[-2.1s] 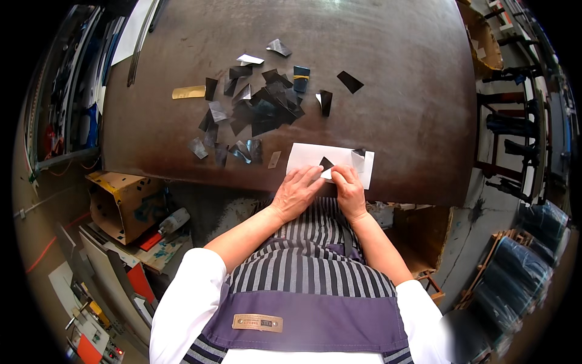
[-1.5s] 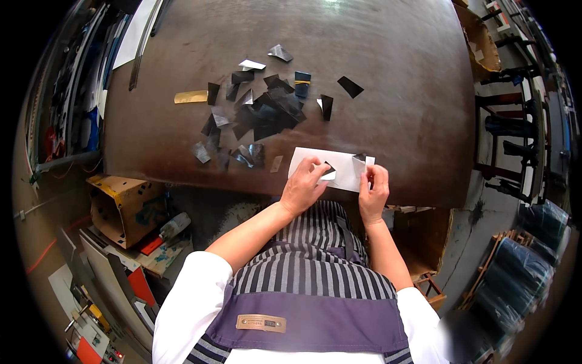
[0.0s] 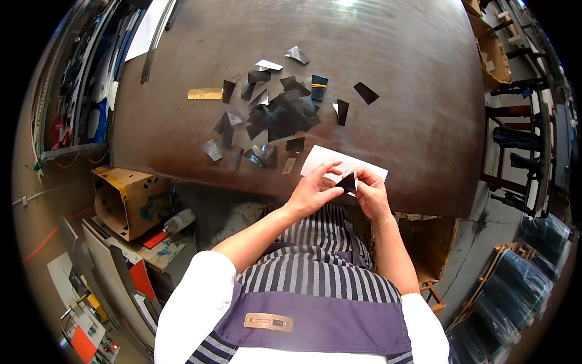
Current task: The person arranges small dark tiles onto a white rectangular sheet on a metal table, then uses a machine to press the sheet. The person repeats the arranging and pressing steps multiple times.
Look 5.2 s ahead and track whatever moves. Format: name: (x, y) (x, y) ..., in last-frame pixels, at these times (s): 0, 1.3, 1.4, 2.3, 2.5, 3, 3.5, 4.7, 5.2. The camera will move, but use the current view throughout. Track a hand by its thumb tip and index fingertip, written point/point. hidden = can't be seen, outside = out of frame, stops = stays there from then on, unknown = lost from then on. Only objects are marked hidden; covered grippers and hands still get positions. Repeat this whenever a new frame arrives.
dark trapezoid tile: (347, 183) (351, 153) (352, 153) (351, 166) (351, 167) (350, 167) (351, 170) (362, 161) (362, 161)
small strip of tape: hidden (362, 180) (364, 180) (363, 174) (363, 173) hidden hidden (372, 174) (372, 174)
left hand: (340, 190)/(341, 165) (335, 173)/(340, 164) (337, 168)/(344, 160) (346, 175)/(347, 165) (346, 175)/(346, 165) (344, 173)/(344, 164) (345, 170)/(346, 167) (333, 218)/(340, 209) (311, 209)/(317, 201)
right hand: (353, 181)/(351, 179) (359, 182)/(355, 181) (362, 182)/(358, 180) (365, 176)/(365, 169) (367, 177)/(368, 169) (357, 185)/(359, 180) (361, 180)/(360, 174) (381, 223)/(381, 216) (373, 182)/(381, 173)

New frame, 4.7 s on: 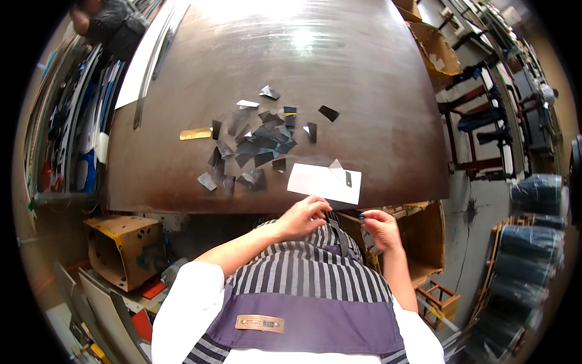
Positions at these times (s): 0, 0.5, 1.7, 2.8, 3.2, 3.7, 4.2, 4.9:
dark trapezoid tile: (279, 165) (279, 165) (279, 165) (279, 165) (279, 165) (279, 165) (279, 165) (192, 167)
dark trapezoid tile: (337, 169) (337, 169) (314, 187) (317, 187) (314, 119) (305, 94) stops
small strip of tape: (348, 178) (348, 178) (348, 178) (348, 178) (348, 178) (348, 178) (352, 174) (349, 160)
left hand: (323, 221)/(327, 212) (302, 216)/(306, 208) (308, 186)/(310, 186) (309, 188)/(308, 192) (291, 192)/(290, 188) (261, 198)/(255, 191) (276, 166)/(266, 159) (191, 173)/(184, 169)
right hand: (367, 220)/(366, 213) (352, 188)/(357, 178) (314, 193)/(312, 179) (327, 183)/(320, 180) (323, 121)/(324, 121) (339, 141)/(340, 134) (356, 181)/(358, 175) (355, 165)/(357, 158)

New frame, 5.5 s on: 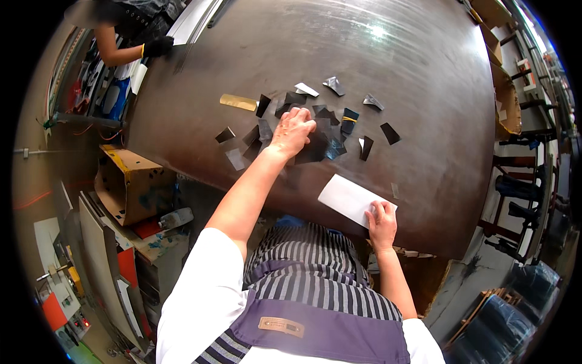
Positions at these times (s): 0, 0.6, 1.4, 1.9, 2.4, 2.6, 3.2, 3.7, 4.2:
dark trapezoid tile: hidden hidden (368, 215) (370, 220) (369, 225) (367, 227) (356, 235) (279, 177) hidden
left hand: (305, 139)/(310, 131) (341, 196)/(350, 180) (356, 207)/(360, 203) (358, 210)/(361, 211) (357, 210)/(361, 212) (358, 216)/(360, 218) (348, 220)/(356, 224) (270, 183)/(271, 176) (236, 158)/(231, 146)
right hand: (368, 212)/(374, 203) (346, 206)/(351, 197) (369, 207)/(357, 199) (370, 214)/(357, 204) (370, 215)/(358, 204) (367, 218)/(358, 205) (352, 230)/(353, 208) (372, 207)/(354, 199) (355, 204)/(345, 200)

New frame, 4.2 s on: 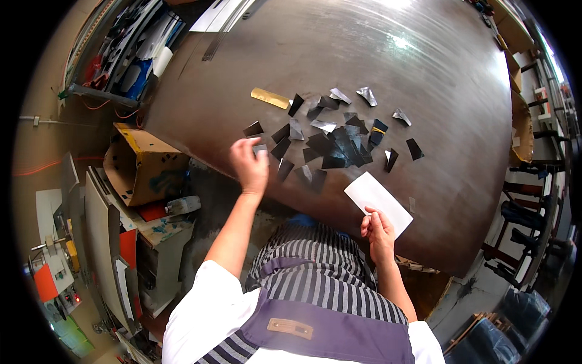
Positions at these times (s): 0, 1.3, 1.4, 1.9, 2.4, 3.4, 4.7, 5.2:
dark trapezoid tile: hidden (382, 213) (394, 208) (416, 189) stops
left hand: (262, 153)/(258, 141) (374, 205)/(373, 196) (370, 207)/(370, 197) (361, 217)/(363, 211) (365, 222)/(366, 214) (362, 207)/(363, 197) (361, 208)/(360, 207) (364, 208)/(365, 205)
right hand: (375, 213)/(365, 208) (386, 206)/(386, 205) (399, 201)/(400, 199) (423, 188)/(426, 186) (417, 204)/(418, 202) (383, 212)/(384, 206) (368, 224)/(372, 207) (372, 225)/(372, 208)

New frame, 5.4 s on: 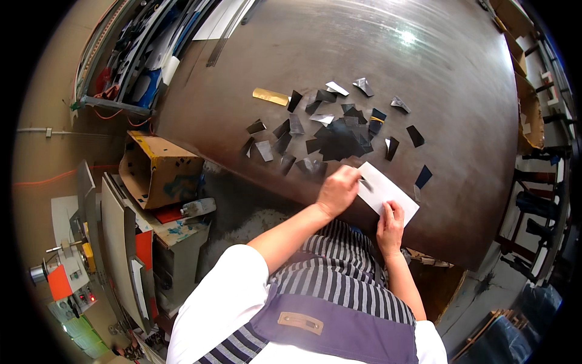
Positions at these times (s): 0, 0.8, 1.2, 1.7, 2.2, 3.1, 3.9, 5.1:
dark trapezoid tile: (423, 177) (419, 171) (411, 172) (412, 172) (413, 174) (413, 176) (415, 174) hidden
dark trapezoid tile: (366, 184) (266, 172) stops
blue plastic film scrap: hidden hidden hidden hidden hidden hidden (387, 211) (440, 220)
left hand: (354, 182)/(355, 176) (259, 179)/(259, 166) (337, 196)/(345, 195) (365, 200)/(375, 197) (408, 179)/(411, 175) (407, 175)/(410, 172) (389, 216)/(389, 208) (370, 214)/(369, 201)
right hand: (384, 215)/(384, 202) (416, 177)/(425, 171) (413, 178)/(417, 169) (420, 188)/(425, 187) (418, 190)/(421, 188) (434, 185)/(436, 177) (394, 218)/(394, 215) (395, 180)/(401, 172)

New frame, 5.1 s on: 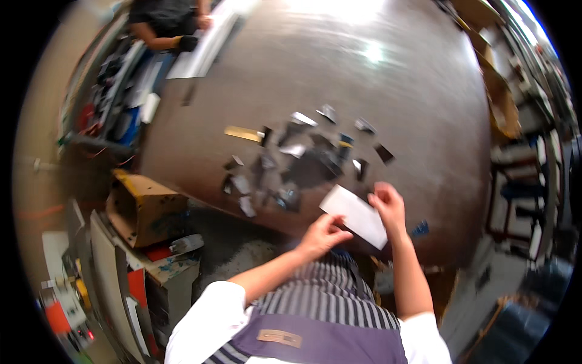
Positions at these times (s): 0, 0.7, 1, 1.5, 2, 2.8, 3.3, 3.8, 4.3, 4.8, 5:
left hand: (346, 234)/(344, 221) (350, 231)/(350, 224) (348, 227)/(353, 212) (343, 225)/(343, 220) (341, 239)/(350, 225) stops
right hand: (367, 198)/(373, 190) (387, 195)/(393, 197) (363, 218)/(357, 208) (354, 222)/(357, 214) (359, 227)/(358, 218) (356, 214)/(359, 213) (355, 216)/(356, 214) (356, 221)/(357, 216) (359, 218)/(361, 215) (355, 222)/(358, 223) (359, 232)/(361, 226)

